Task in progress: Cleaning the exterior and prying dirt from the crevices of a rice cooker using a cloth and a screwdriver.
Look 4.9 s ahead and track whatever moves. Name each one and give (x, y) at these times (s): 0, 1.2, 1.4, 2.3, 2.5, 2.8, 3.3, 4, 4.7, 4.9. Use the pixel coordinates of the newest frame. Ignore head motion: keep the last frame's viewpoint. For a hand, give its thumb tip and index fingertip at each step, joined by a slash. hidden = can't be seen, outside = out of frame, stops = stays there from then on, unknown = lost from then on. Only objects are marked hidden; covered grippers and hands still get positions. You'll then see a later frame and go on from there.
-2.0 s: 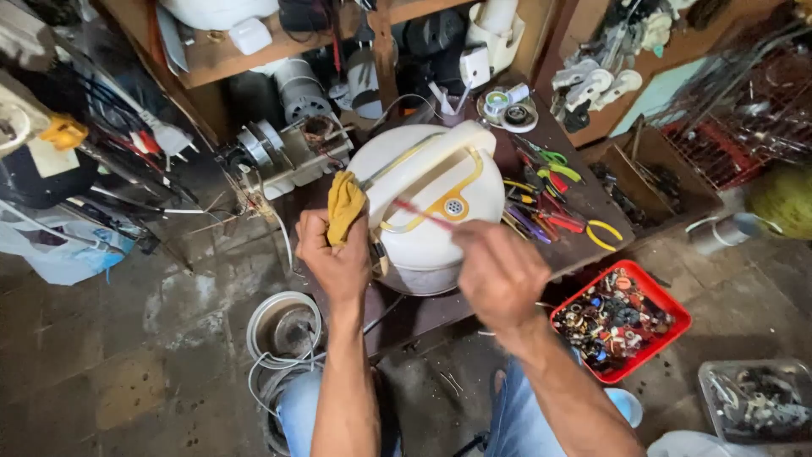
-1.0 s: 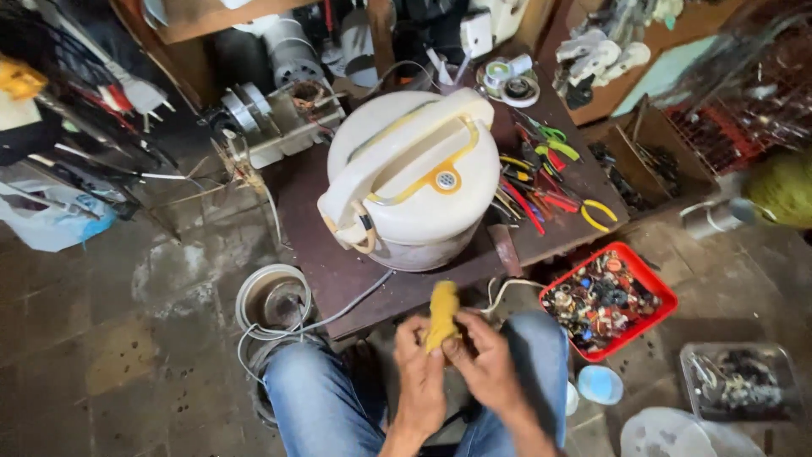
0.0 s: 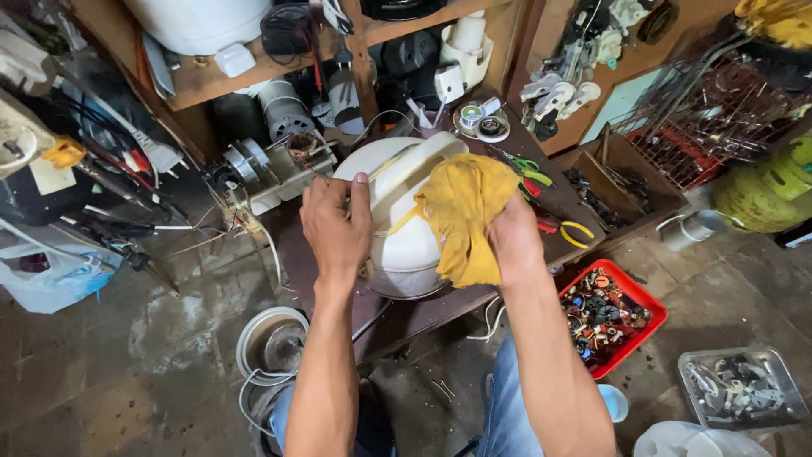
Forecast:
yellow cloth: (467, 213) (472, 354) (480, 341) (481, 265) (472, 187) (459, 149) (374, 226) (451, 150) (391, 204) (460, 143)
left hand: (356, 177)/(359, 201) (431, 303)/(482, 308) (456, 325)/(471, 320) (353, 240)/(360, 238) (344, 205)/(343, 201) (335, 204)/(343, 223) (335, 204)/(337, 218) (335, 205)/(336, 219) (338, 203)/(339, 217) (335, 204)/(336, 223)
right hand: (504, 183)/(470, 163) (500, 336)/(474, 307) (518, 321)/(498, 306) (489, 231)/(469, 224) (482, 163)/(465, 172) (496, 148)/(472, 145) (368, 212)/(379, 228) (475, 140)/(468, 150) (397, 179)/(405, 206) (507, 131)/(501, 141)

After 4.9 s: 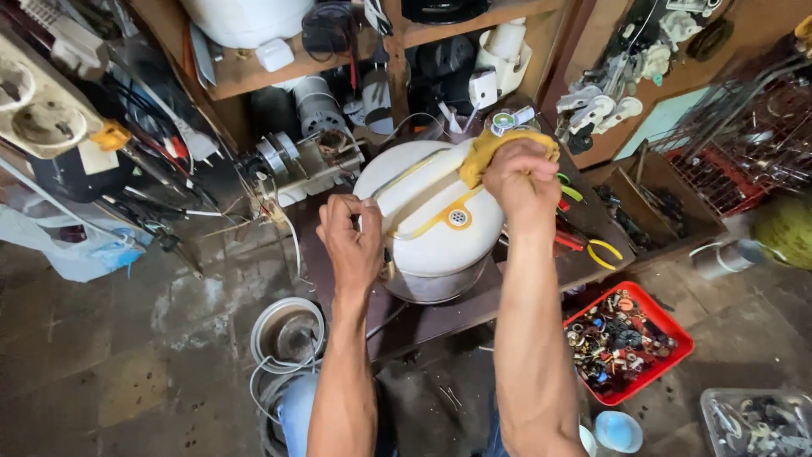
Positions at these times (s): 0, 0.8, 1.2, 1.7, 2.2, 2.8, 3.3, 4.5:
white rice cooker: (428, 218) (433, 208) (432, 208) (429, 206) (424, 216) (440, 213) (453, 220) (433, 219)
yellow cloth: (497, 150) (399, 242) (398, 237) (399, 248) (489, 148) (416, 210) (570, 291) (553, 356)
left hand: (367, 201)/(366, 220) (374, 197)/(372, 214) (371, 196)/(371, 215) (369, 197)/(369, 216) (365, 198)/(365, 219) (375, 199)/(375, 218) (390, 195)/(399, 208) (402, 122)/(396, 122)
right hand: (547, 141)/(540, 151) (378, 246)/(390, 245) (387, 229)/(387, 241) (384, 241)/(389, 246) (528, 139)/(523, 148) (418, 198)/(416, 203) (583, 294)/(574, 307) (550, 365)/(543, 358)

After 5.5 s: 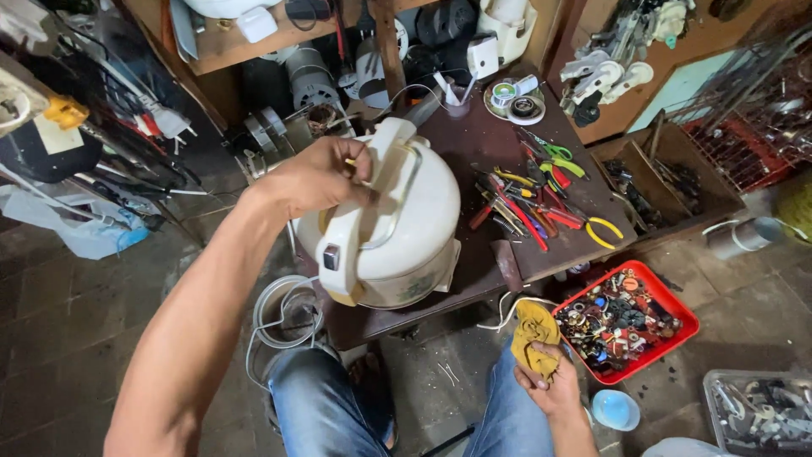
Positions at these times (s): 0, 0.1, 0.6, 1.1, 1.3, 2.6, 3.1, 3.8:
white rice cooker: (381, 218) (373, 220) (367, 230) stops
yellow cloth: (535, 336) (534, 336) (512, 346) (386, 357) (387, 362) (420, 385) stops
red toothbrush: (523, 221) (523, 221) (523, 221) (523, 221) (523, 221) (628, 416) (622, 408) (630, 411)
left hand: (372, 208)/(352, 186) (370, 213)/(346, 186) (323, 252)/(333, 256) (379, 347)/(391, 346) (389, 350)/(392, 365) (425, 382)/(403, 385) (424, 383)/(403, 384) (431, 377)/(406, 382)
right hand: (534, 346)/(528, 341) (531, 346)/(524, 340) (502, 364)/(508, 338) (456, 395)/(446, 385) (528, 280)/(522, 271) (624, 437)/(626, 428) (620, 426)/(620, 426) (626, 431)/(623, 424)

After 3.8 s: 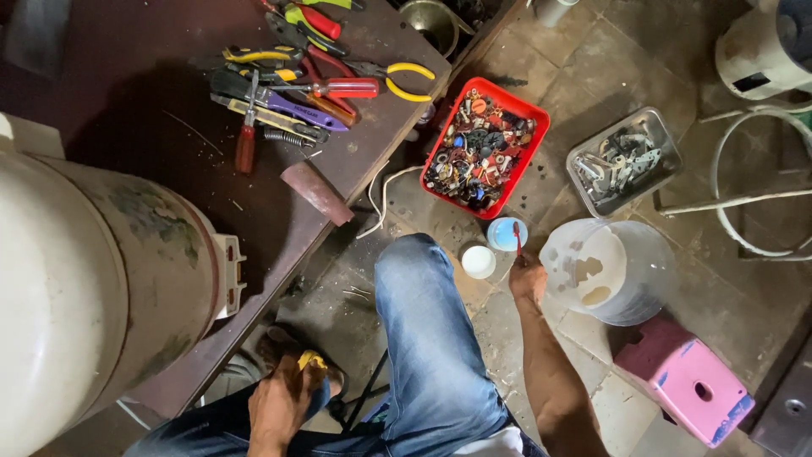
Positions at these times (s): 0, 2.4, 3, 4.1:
white rice cooker: (101, 279) (101, 279) (89, 250) (85, 251)
yellow cloth: (311, 363) outside outside outside
red toothbrush: (519, 241) (306, 289) outside outside
left hand: (316, 361)/(299, 371) outside outside outside
right hand: (521, 259)/(517, 251) (392, 289)/(379, 254) (121, 391)/(69, 371) (27, 444)/outside

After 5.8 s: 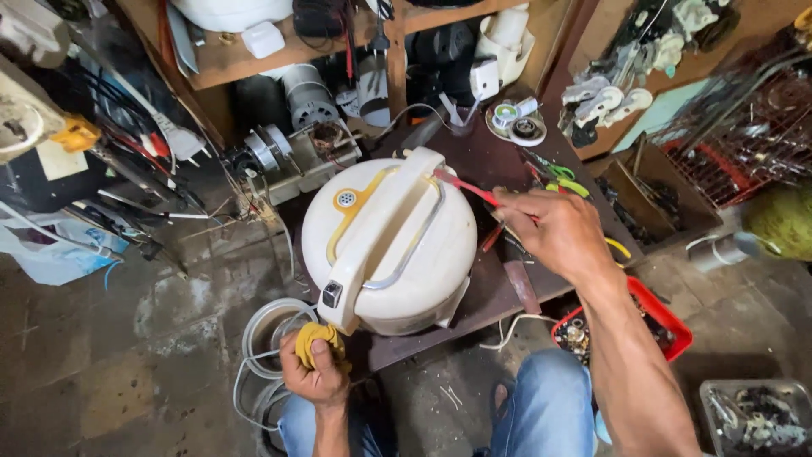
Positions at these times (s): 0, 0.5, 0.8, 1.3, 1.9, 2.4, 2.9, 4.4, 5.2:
yellow cloth: (318, 343) (317, 346) (314, 345) (318, 343) (316, 345) (314, 348) (312, 348) (304, 351) (310, 347)
red toothbrush: (475, 190) (451, 261) (430, 290) (396, 286) (378, 281) (380, 276) (390, 281) (420, 293) (451, 323)
left hand: (317, 343)/(311, 334) (315, 347)/(308, 338) (313, 345)/(311, 337) (316, 345)/(314, 337) (314, 346)/(312, 338) (310, 346)/(308, 338) (305, 344)/(307, 338) (287, 347)/(295, 343) (290, 344)/(300, 342)
right hand: (503, 212)/(495, 199) (495, 287)/(478, 276) (479, 323)/(459, 293) (472, 256)/(426, 272) (409, 256)/(389, 251) (419, 262)/(398, 251) (475, 248)/(422, 262) (480, 308)/(463, 302) (451, 361)/(459, 349)

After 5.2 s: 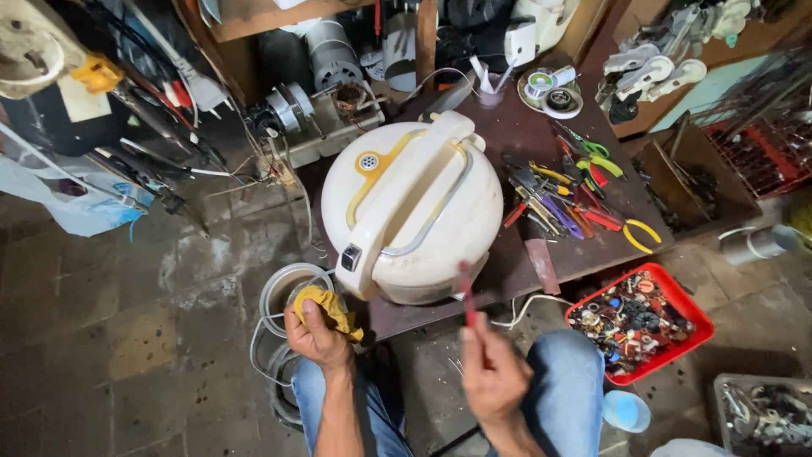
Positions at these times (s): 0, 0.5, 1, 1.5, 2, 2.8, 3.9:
red toothbrush: (468, 297) (474, 290) (499, 243) (499, 203) (488, 159) (481, 138) (479, 138)
left hand: (305, 305)/(315, 305) (332, 312)/(327, 301) (327, 311)/(321, 301) (349, 315)/(313, 305) (353, 288)/(322, 297) (356, 296)/(323, 298) (354, 295)/(322, 299)
right hand: (465, 335)/(474, 323) (481, 315)/(489, 299) (506, 280)/(508, 265) (511, 236)/(508, 223) (512, 187)/(506, 172) (507, 135)/(502, 125) (511, 132)/(504, 134)

